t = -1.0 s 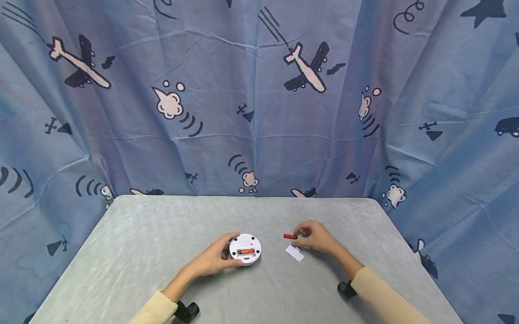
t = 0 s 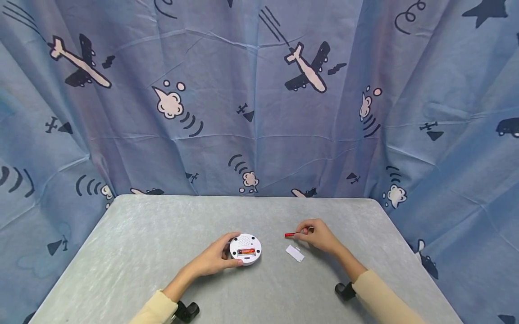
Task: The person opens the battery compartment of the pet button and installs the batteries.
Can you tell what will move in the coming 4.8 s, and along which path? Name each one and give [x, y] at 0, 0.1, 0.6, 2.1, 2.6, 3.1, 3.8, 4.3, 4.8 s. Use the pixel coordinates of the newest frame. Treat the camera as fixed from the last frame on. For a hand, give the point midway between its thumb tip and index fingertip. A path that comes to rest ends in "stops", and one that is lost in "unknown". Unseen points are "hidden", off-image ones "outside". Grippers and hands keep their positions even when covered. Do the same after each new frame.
red battery: [291, 235] [290, 234] [285, 235] [259, 240] [248, 244] [240, 250] [242, 254] stops
right hand: [304, 235] [304, 235] [299, 234] [273, 238] [263, 242] [256, 247] stops

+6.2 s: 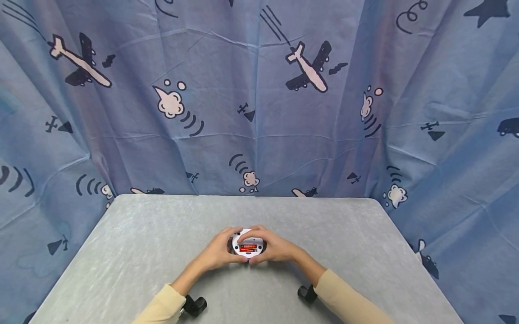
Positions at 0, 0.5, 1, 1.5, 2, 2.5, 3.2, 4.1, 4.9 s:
right hand: [252, 251] [251, 254] [253, 255] [255, 255] [267, 239] [286, 233] [303, 243] [302, 249] [304, 247]

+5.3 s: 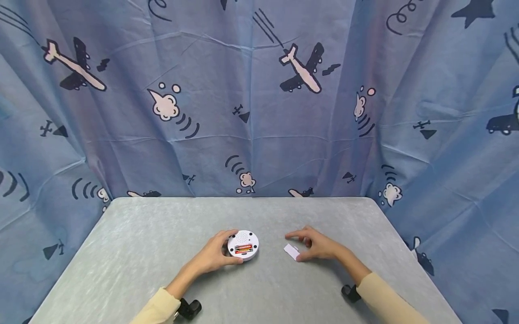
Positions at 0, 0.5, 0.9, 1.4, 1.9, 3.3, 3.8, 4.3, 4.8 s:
white battery cover: [292, 252] [294, 252] [295, 250] [297, 249] [292, 243] [273, 237] [265, 237] [257, 240] [255, 244]
right hand: [301, 247] [301, 250] [303, 249] [305, 246] [301, 242] [283, 239] [276, 239] [267, 243] [262, 248]

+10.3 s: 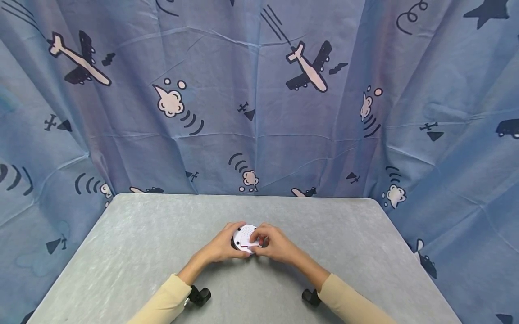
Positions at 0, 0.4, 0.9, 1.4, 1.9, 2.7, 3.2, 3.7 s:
right hand: [260, 246] [259, 244] [256, 235] [254, 235] [257, 234] [258, 230] [261, 233] [265, 238]

